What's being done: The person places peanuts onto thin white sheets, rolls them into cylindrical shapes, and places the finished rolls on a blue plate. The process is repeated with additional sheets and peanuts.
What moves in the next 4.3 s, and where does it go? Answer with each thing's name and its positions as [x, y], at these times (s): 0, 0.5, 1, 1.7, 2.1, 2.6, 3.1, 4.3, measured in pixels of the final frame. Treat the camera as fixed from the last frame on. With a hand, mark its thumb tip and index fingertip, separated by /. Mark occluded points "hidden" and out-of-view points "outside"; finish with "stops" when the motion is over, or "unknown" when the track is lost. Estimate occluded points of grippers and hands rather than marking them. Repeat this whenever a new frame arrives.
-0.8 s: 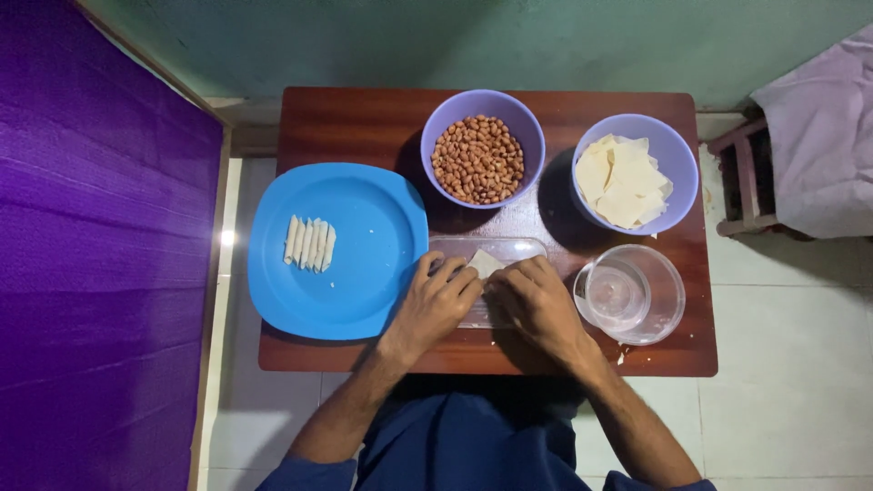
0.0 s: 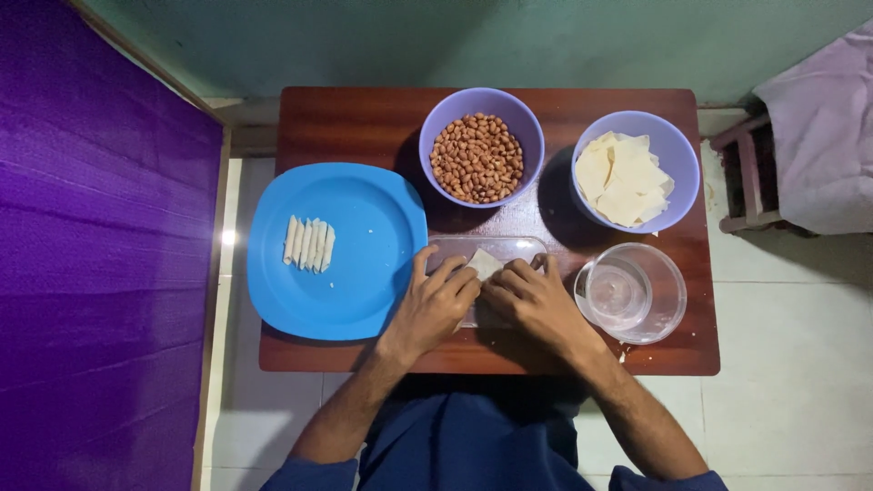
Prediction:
right hand: [490, 300]/[493, 296] [491, 290]/[491, 289] [496, 284]/[494, 288] [504, 286]/[498, 277] [497, 295]/[489, 288] [492, 293]/[487, 282] [495, 290]/[491, 281] [491, 286]/[485, 277]

